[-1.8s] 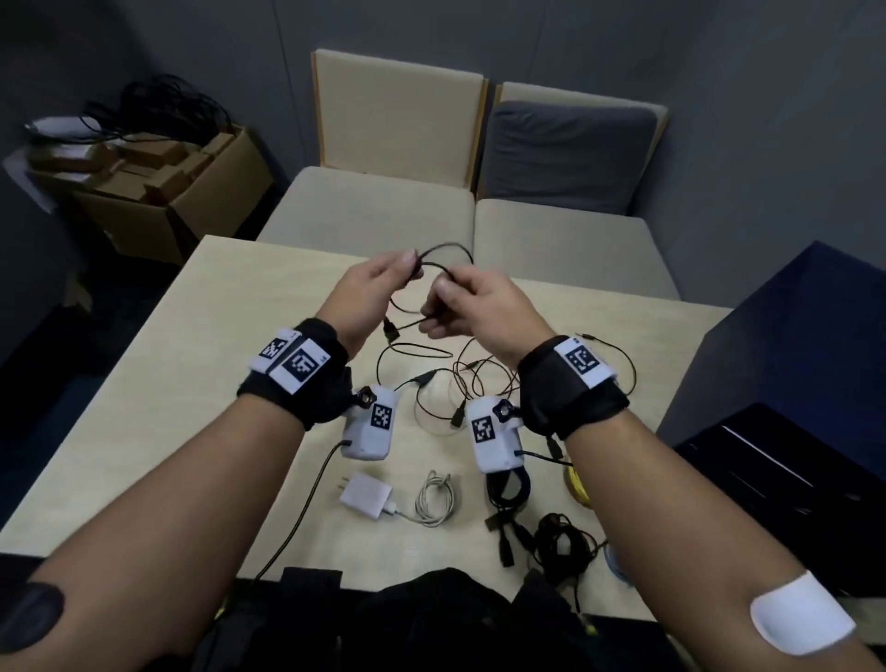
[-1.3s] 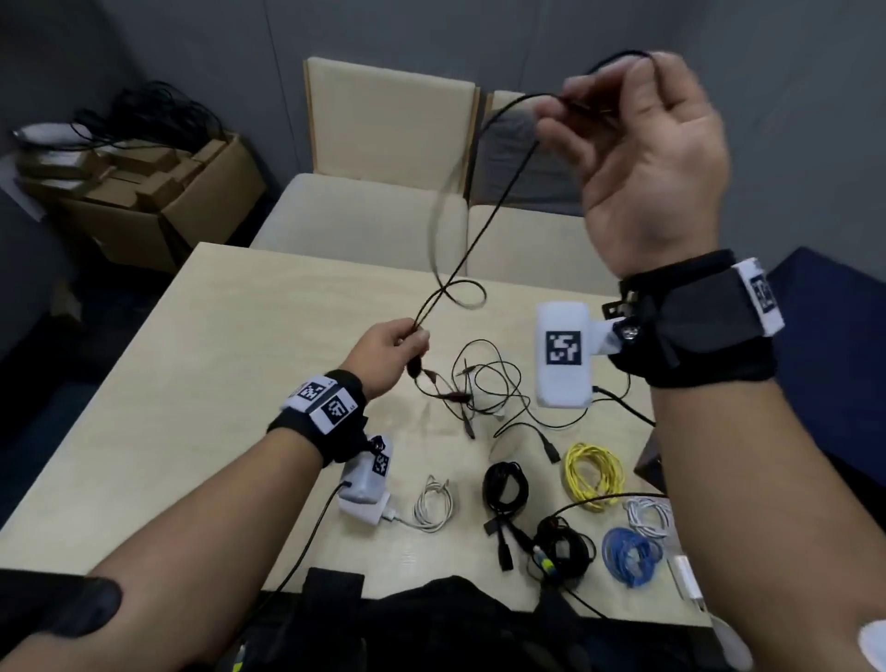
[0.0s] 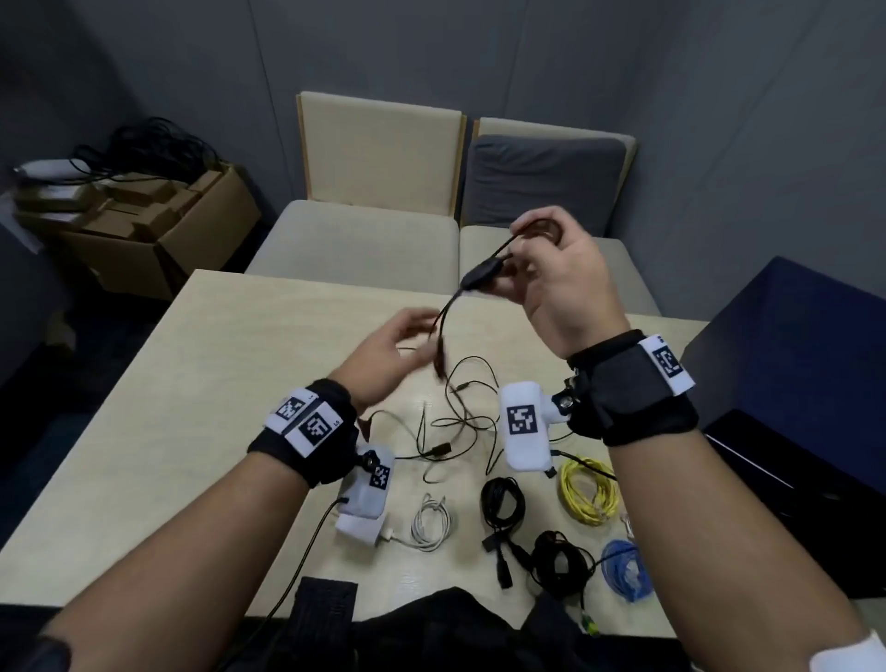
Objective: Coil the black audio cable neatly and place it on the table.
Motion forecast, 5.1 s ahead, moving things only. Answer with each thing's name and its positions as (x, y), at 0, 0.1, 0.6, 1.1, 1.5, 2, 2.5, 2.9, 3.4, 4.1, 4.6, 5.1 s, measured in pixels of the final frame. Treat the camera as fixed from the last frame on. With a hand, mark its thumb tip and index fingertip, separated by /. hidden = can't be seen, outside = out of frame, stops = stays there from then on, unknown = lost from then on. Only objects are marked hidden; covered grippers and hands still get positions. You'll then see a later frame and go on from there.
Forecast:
black splitter cable: (457, 305) (467, 298) (464, 358) (473, 358) (482, 334) (477, 356) (506, 329) (510, 334) (441, 356) (492, 343) (520, 319) (524, 322)
left hand: (442, 336)/(441, 314) (455, 392)/(450, 357) (432, 303)/(440, 325) (462, 319)/(472, 301) (417, 344)/(423, 357) (432, 296)/(434, 299) (422, 270)/(423, 300) (443, 276)/(457, 287) (405, 236)/(417, 213) (448, 303)/(467, 319) (456, 310)/(478, 335) (467, 346)/(506, 314)
right hand: (513, 250)/(517, 232) (538, 220)/(543, 200) (570, 306)/(567, 284) (495, 262)/(491, 281) (639, 148)/(627, 163) (490, 322)/(493, 270) (476, 292)/(472, 284) (495, 274)/(492, 287) (439, 368)/(447, 385) (475, 298)/(495, 313) (529, 275)/(538, 290) (535, 274)/(552, 300)

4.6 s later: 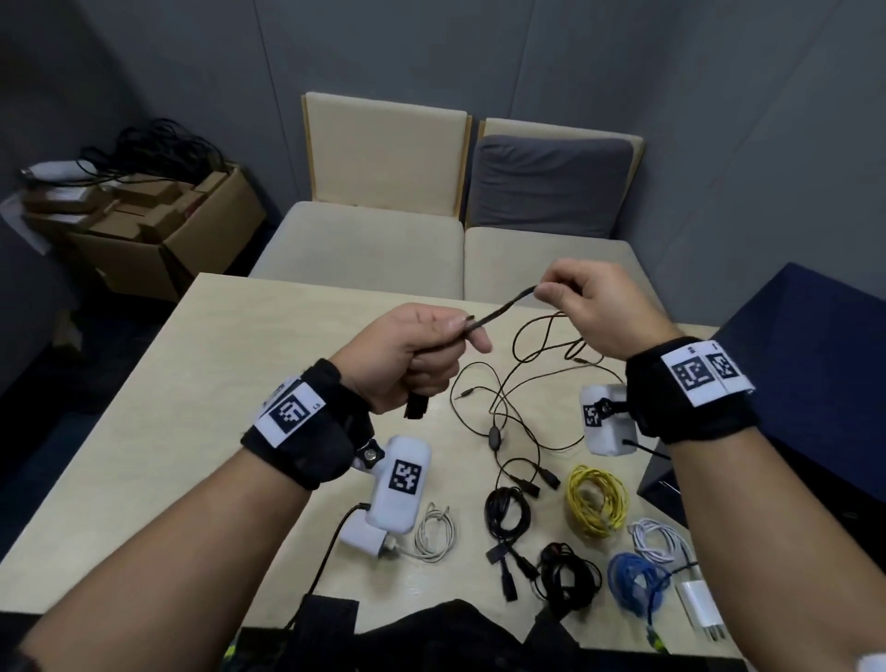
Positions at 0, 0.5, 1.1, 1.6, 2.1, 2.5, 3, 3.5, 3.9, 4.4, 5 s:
black splitter cable: (526, 333) (530, 335) (477, 349) (456, 354) (508, 293) (522, 305) (518, 272) (469, 308) (429, 320) (450, 321) (469, 287)
left hand: (461, 323)/(483, 350) (472, 361)/(512, 328) (426, 272)/(435, 221) (398, 299)/(399, 240) (408, 280)/(415, 296) (428, 283)/(435, 302) (439, 303)/(444, 329) (468, 301)/(495, 261) (424, 268)/(409, 211) (418, 307)/(436, 268) (466, 286)/(519, 273)
right hand: (535, 285)/(545, 301) (541, 284)/(559, 311) (483, 381)/(486, 400) (477, 370)/(485, 386) (532, 310)/(563, 335) (498, 346)/(503, 295) (534, 255)/(536, 279) (488, 318)/(494, 345) (445, 381)/(463, 400) (509, 304)/(511, 314) (526, 239)/(539, 268)

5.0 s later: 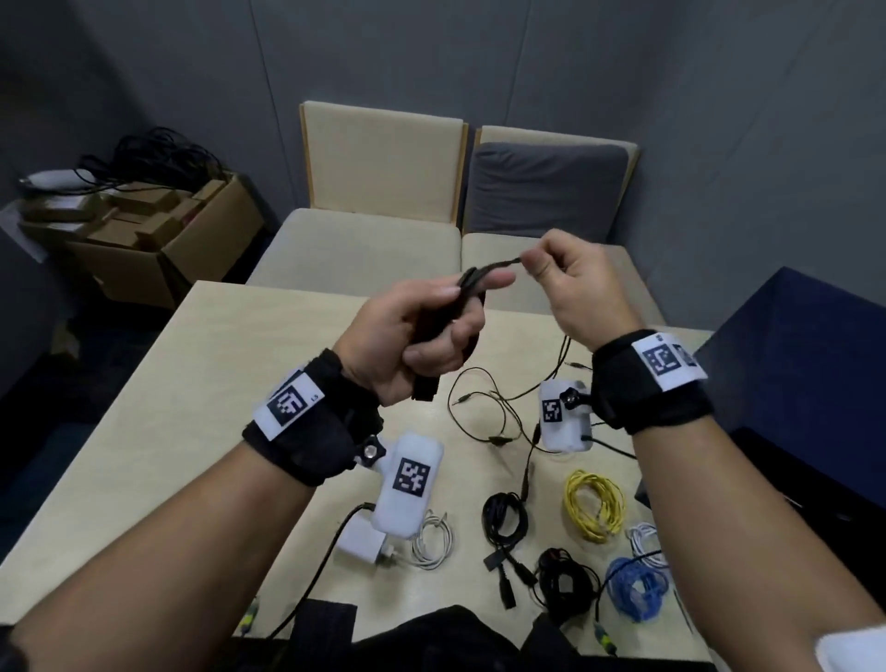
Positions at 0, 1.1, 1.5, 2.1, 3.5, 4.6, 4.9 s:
black splitter cable: (464, 294) (420, 284) (467, 321) (449, 286) (470, 325) (461, 341) (472, 352)
left hand: (460, 293)/(512, 280) (421, 266)/(425, 218) (466, 296)/(491, 328) (439, 242)/(484, 236) (451, 284)/(497, 317) (429, 286)/(438, 315) (450, 298)/(456, 327)
right hand: (519, 246)/(533, 275) (456, 330)/(458, 344) (523, 264)/(526, 280) (488, 318)/(492, 346) (485, 291)/(484, 284) (495, 346)/(488, 358) (497, 364)/(497, 383)

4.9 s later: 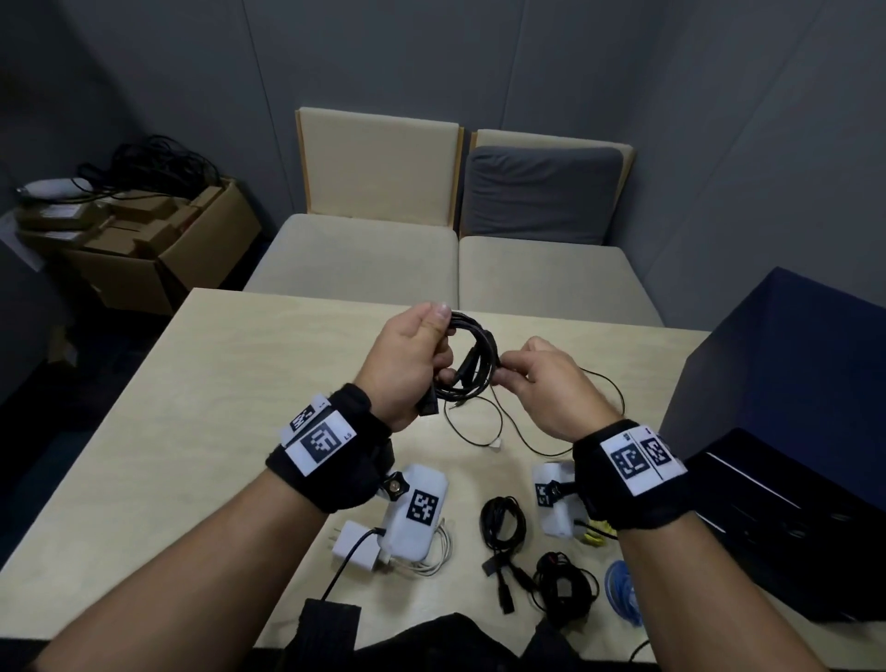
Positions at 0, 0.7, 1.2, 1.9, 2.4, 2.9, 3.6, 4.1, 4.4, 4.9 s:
black splitter cable: (465, 358) (461, 337) (465, 341) (471, 344) (467, 344) (436, 340) (464, 344) (473, 352) (474, 359) (462, 371)
left hand: (442, 303)/(448, 333) (423, 298)/(447, 318) (432, 298)/(456, 318) (442, 300)/(458, 325) (448, 298)/(453, 324) (402, 292)/(415, 320) (433, 292)/(430, 316) (432, 309)/(461, 326) (459, 319)/(467, 317) (445, 335)/(457, 351)
right hand: (491, 368)/(490, 387) (477, 337)/(462, 330) (472, 353)/(456, 342) (471, 355)/(464, 348) (455, 366)/(456, 332) (443, 374)/(437, 360) (493, 428)/(493, 395) (479, 362)/(480, 348) (495, 363)/(489, 351) (497, 382)/(487, 374)

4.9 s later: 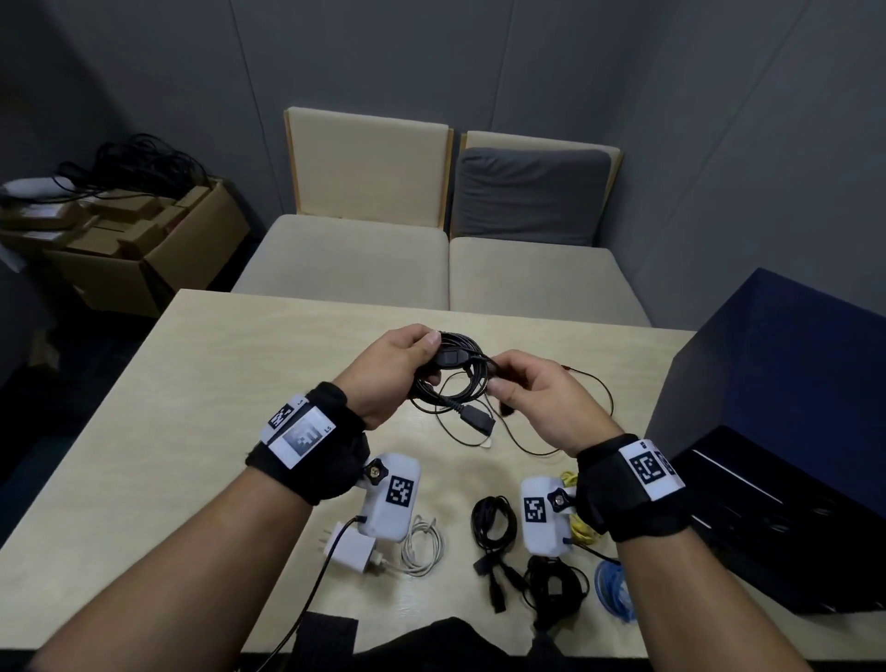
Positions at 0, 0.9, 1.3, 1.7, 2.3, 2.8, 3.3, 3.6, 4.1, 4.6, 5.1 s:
black splitter cable: (453, 371) (436, 441) (404, 463) (407, 464) (402, 475) (418, 471) stops
thin black audio cable: (526, 449) (526, 449) (526, 449) (526, 449) (526, 449) (507, 422) (503, 406) (511, 315) (460, 320) (527, 436) (632, 448)
left hand: (436, 335)/(448, 351) (420, 433)/(419, 415) (388, 455)/(383, 441) (396, 455)/(385, 448) (388, 453)/(374, 447) (391, 417)/(385, 418) (379, 422)/(377, 420) (386, 382)/(389, 374) (386, 300)/(399, 267) (484, 350)/(524, 384) (539, 412)/(546, 456)
right hand: (487, 382)/(478, 375) (446, 434)/(446, 433) (408, 461)/(417, 460) (417, 456)/(423, 453) (430, 444)/(435, 438) (473, 446)/(478, 426) (493, 420)/(490, 420) (507, 315)/(503, 312) (471, 336)/(486, 318) (517, 479)/(535, 476) (589, 520)/(606, 517)

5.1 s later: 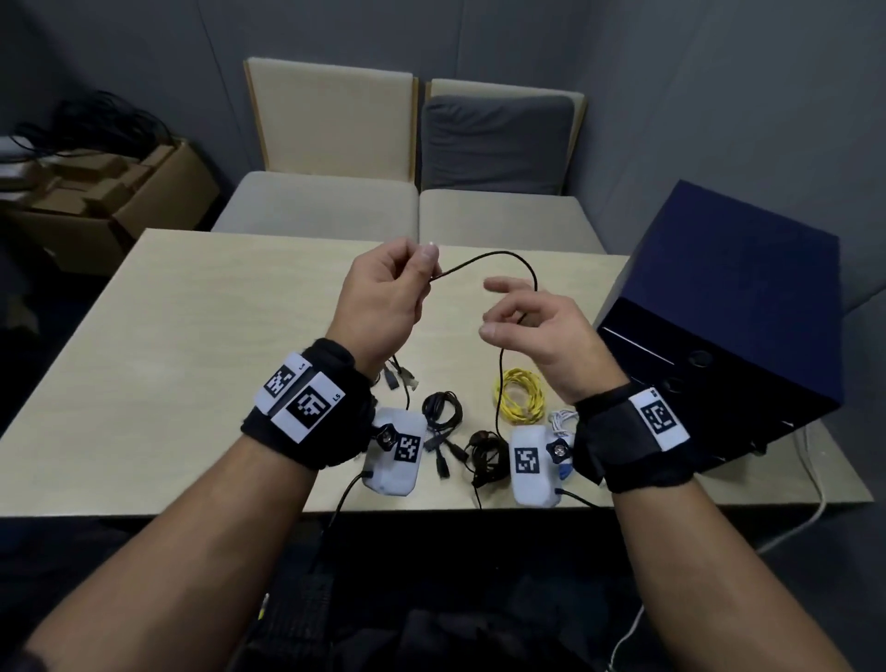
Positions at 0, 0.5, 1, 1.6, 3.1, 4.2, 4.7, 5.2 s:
thin black audio cable: (498, 263) (424, 287) (470, 252) (445, 260) (418, 295) (424, 273) (400, 287) (426, 293)
left hand: (428, 244)/(433, 276) (418, 251)/(411, 266) (426, 303)/(429, 331) (410, 269)/(419, 295) (411, 277)/(425, 278) (429, 289)/(443, 229) (398, 300)/(421, 238) (419, 289)/(450, 299)
right hand: (474, 332)/(487, 329) (431, 277)/(427, 278) (491, 211)/(491, 224) (453, 262)/(454, 274) (424, 280)/(436, 294) (434, 288)/(429, 305) (412, 335)/(415, 346) (456, 243)/(458, 254)

